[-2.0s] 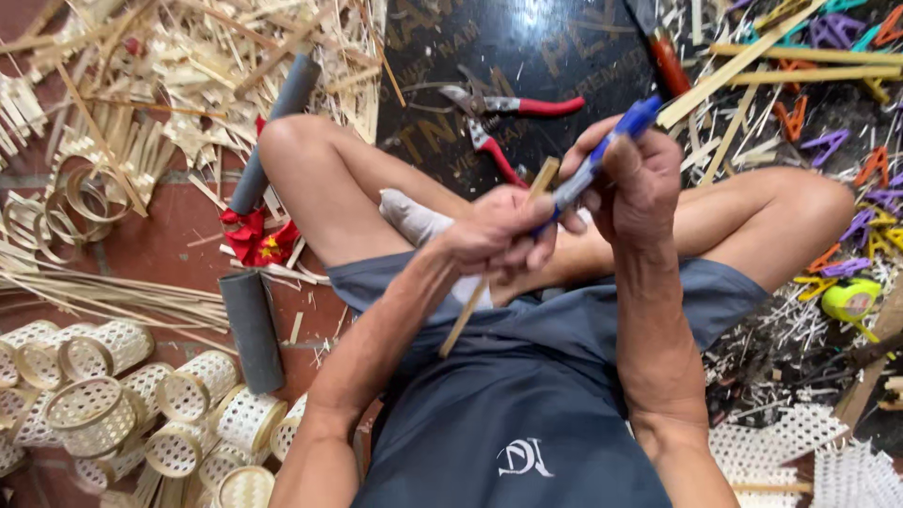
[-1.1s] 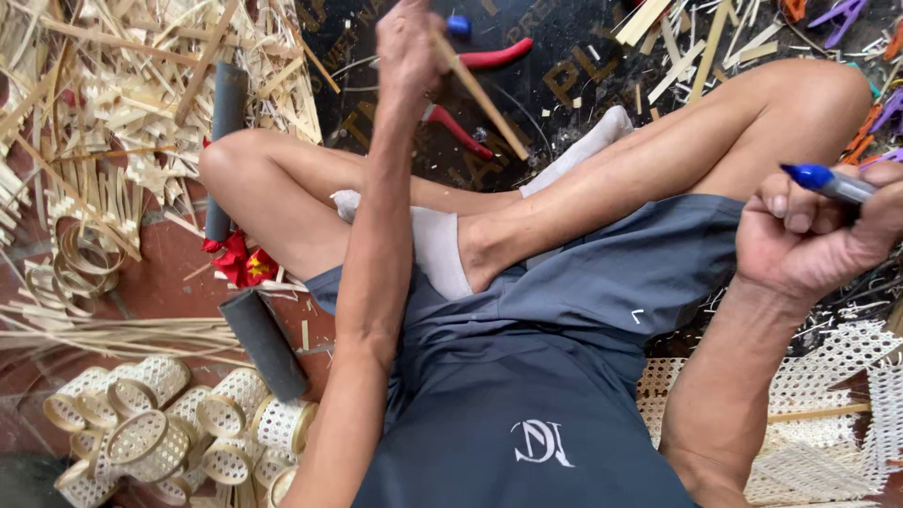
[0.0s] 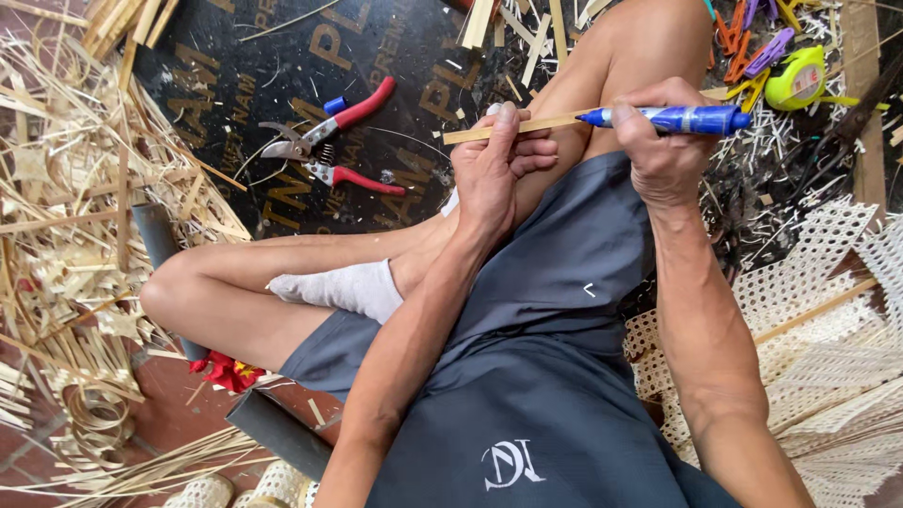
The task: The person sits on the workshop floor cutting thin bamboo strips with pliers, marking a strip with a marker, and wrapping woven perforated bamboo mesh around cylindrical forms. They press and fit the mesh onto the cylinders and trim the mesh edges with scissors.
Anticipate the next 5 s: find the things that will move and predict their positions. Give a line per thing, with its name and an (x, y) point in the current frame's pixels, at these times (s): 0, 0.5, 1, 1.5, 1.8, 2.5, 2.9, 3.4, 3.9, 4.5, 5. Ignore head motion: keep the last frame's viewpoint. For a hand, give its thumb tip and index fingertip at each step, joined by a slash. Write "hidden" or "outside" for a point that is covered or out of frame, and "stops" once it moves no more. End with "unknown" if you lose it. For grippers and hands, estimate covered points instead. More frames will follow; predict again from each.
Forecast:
blue marker: (666, 120) (668, 120) (655, 122) (729, 124) (685, 135) (671, 153) (666, 152) (754, 116) (503, 15) (523, 38) (490, 64)
blue marker cap: (334, 106) (334, 106) (334, 106) (334, 106) (334, 106) (334, 106) (334, 106) (334, 106) (337, 88) (347, 53) (408, 74)
short flat bamboo strip: (550, 123) (548, 123) (549, 124) (560, 127) (556, 138) (556, 144) (555, 144) (520, 114) (291, 127) (317, 85) (365, 86)
left hand: (505, 111)/(528, 118) (505, 111)/(526, 119) (507, 112)/(527, 118) (516, 118)/(530, 126) (520, 137)/(526, 131) (523, 138)/(530, 131) (523, 139)/(531, 132) (437, 92)/(456, 92) (335, 83)/(323, 64) (331, 41)/(352, 56) (396, 48)/(413, 72)
right hand: (621, 105)/(630, 114) (619, 107)/(624, 118) (614, 109)/(622, 117) (700, 104)/(694, 102) (648, 121)/(651, 124) (634, 135)/(636, 144) (633, 134)/(638, 141) (738, 105)/(722, 91) (498, 12)/outside (518, 18)/(501, 20) (480, 53)/(470, 48)

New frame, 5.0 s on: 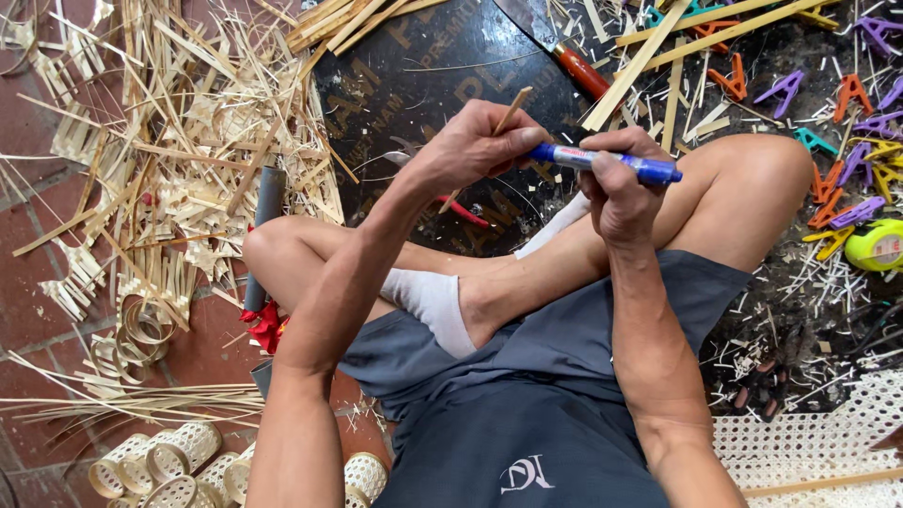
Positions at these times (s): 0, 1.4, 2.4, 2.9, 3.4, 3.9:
blue marker: (607, 162) outside outside outside hidden hidden
blue marker cap: (540, 151) outside outside outside hidden hidden
short flat bamboo strip: (487, 144) (469, 87) (410, 9) stops
left hand: (539, 130)/(542, 150) outside (381, 261)/(375, 245) (364, 228)/(351, 219) (382, 222)/(371, 217) (388, 208)/(377, 207)
right hand: (606, 153)/(597, 146) outside outside (776, 179)/(781, 170) (555, 135)/(555, 122) (583, 100)/(587, 91)

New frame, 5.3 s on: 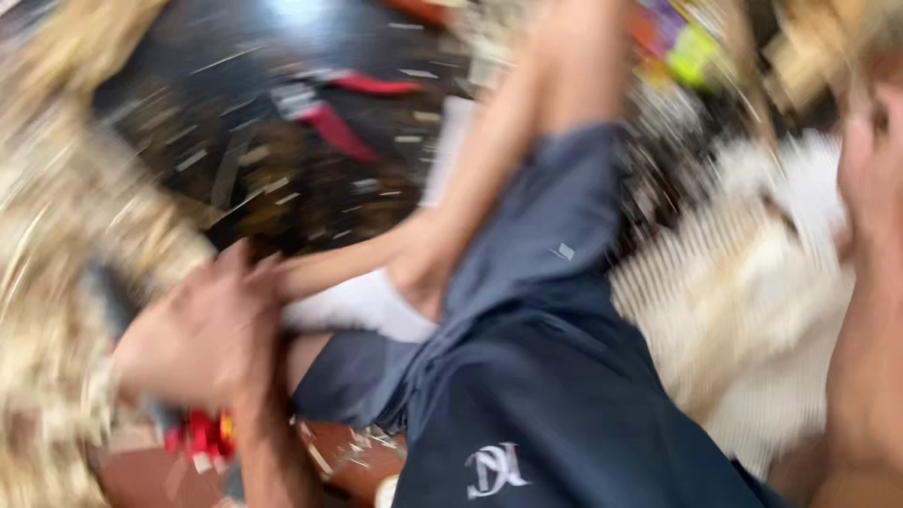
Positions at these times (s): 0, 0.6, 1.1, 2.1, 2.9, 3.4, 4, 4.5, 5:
woven perforated bamboo mesh strip: hidden (699, 353) (602, 317) (228, 179) (233, 150) (185, 226) (194, 251) (206, 263) (211, 272)
dark metal scissors: hidden hidden hidden (668, 207) (684, 175) (358, 162) (320, 174) (318, 166) (289, 168)
left hand: (238, 273)/(214, 277) (262, 256)/(237, 247) (383, 199)/(329, 151) (256, 183)/(272, 145) (285, 137)/(313, 90) (254, 168)/(263, 139) (248, 206)/(262, 165) (256, 215)/(273, 174) (257, 220)/(267, 184)
right hand: (843, 128)/(855, 103) (722, 293)/(779, 284) (680, 177)/(698, 134) (643, 228)/(671, 200) (676, 151)/(698, 124) (392, 204)/(359, 155) (384, 218)/(342, 166) (388, 203)/(369, 188) (357, 189)/(348, 191)

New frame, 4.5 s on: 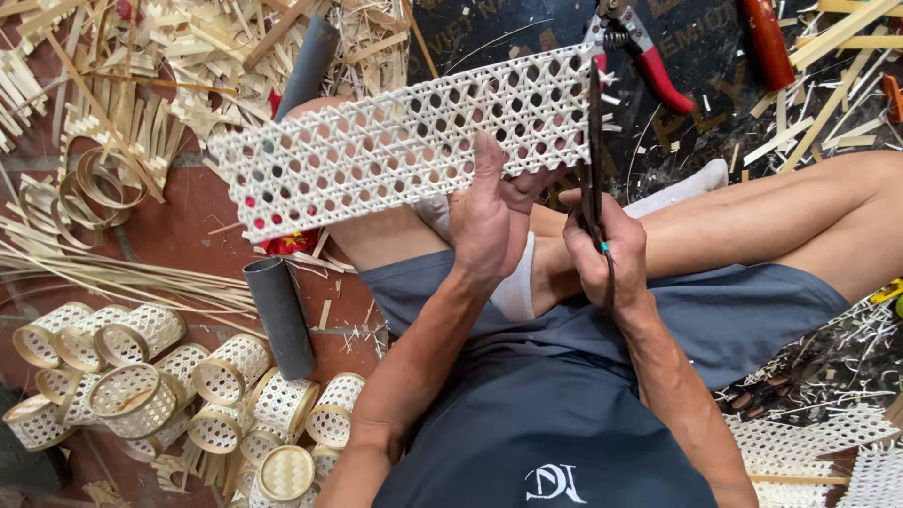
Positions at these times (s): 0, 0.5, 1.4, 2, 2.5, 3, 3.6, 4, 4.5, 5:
woven perforated bamboo mesh strip: (406, 143) (400, 151) (308, 118) (420, 116) (418, 232) (449, 220) (445, 182) (440, 194) (432, 141) (449, 168)
dark metal scissors: (595, 176) (586, 157) (727, 45) stops
left hand: (479, 144)/(520, 122) (475, 148)/(508, 124) (393, 128)/(375, 107) (443, 126)/(492, 110) (336, 147)/(363, 121) (454, 259)/(455, 212) (440, 222)/(451, 201) (446, 223)/(458, 197) (460, 161)/(463, 146) (463, 178)/(468, 156)
right hand: (574, 225)/(570, 197) (563, 191)/(555, 186) (490, 65)/(491, 63) (544, 165)/(541, 119) (521, 295)/(490, 294) (481, 191)/(462, 194) (483, 201)/(488, 149) (450, 230)/(447, 161) (448, 185)/(444, 122) (481, 207)/(437, 120)

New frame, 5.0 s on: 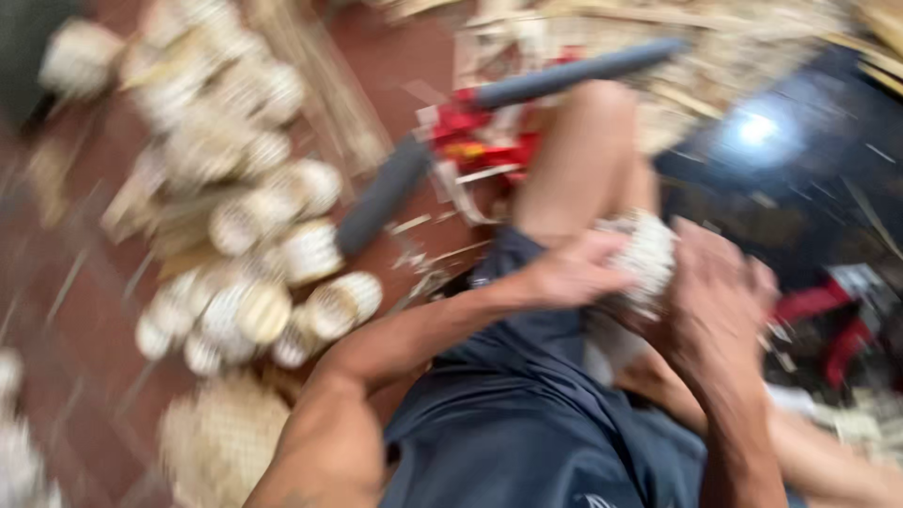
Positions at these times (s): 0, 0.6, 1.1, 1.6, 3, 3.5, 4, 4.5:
woven perforated bamboo mesh strip: (639, 261) (646, 298) (637, 291) (647, 290) (655, 310) (649, 287) (680, 264) (730, 266)
thin bamboo ring: hidden hidden hidden hidden (658, 317) (639, 285) (667, 259) (759, 239)
left hand: (643, 277)/(657, 265) (585, 312)/(656, 250) (577, 317)/(647, 237) (590, 314)/(647, 241) (612, 332)/(653, 262) (594, 328)/(640, 243) (640, 302)/(662, 205) (685, 295)/(732, 202)
right hand: (629, 306)/(680, 229) (670, 313)/(726, 249) unknown

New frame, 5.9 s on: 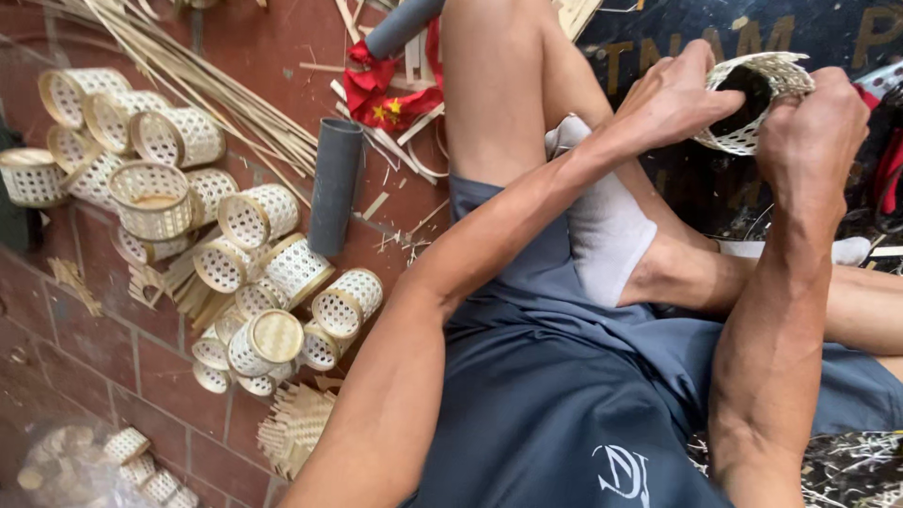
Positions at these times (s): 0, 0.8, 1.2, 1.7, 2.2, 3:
woven perforated bamboo mesh strip: (751, 103) (751, 104) (751, 104) (751, 104) (751, 104) (734, 134)
thin bamboo ring: (755, 93) (731, 103) (731, 103) (731, 103) (731, 103) (717, 137)
thin bamboo ring: hidden hidden (307, 23) (536, 54) (750, 220) (746, 132)
coiled bamboo ring: hidden hidden (315, 34) (326, 57) stops
left hand: (727, 99)/(698, 75) outside (328, 45)/(327, 43) (440, 54)/(468, 56) (682, 205)/(702, 183) (710, 110)/(717, 86)
right hand: (795, 96)/(801, 97) (845, 136)/(830, 146) (832, 146)/(821, 150) (860, 137)/(846, 126) (795, 236)/(818, 212) (804, 135)/(811, 130)

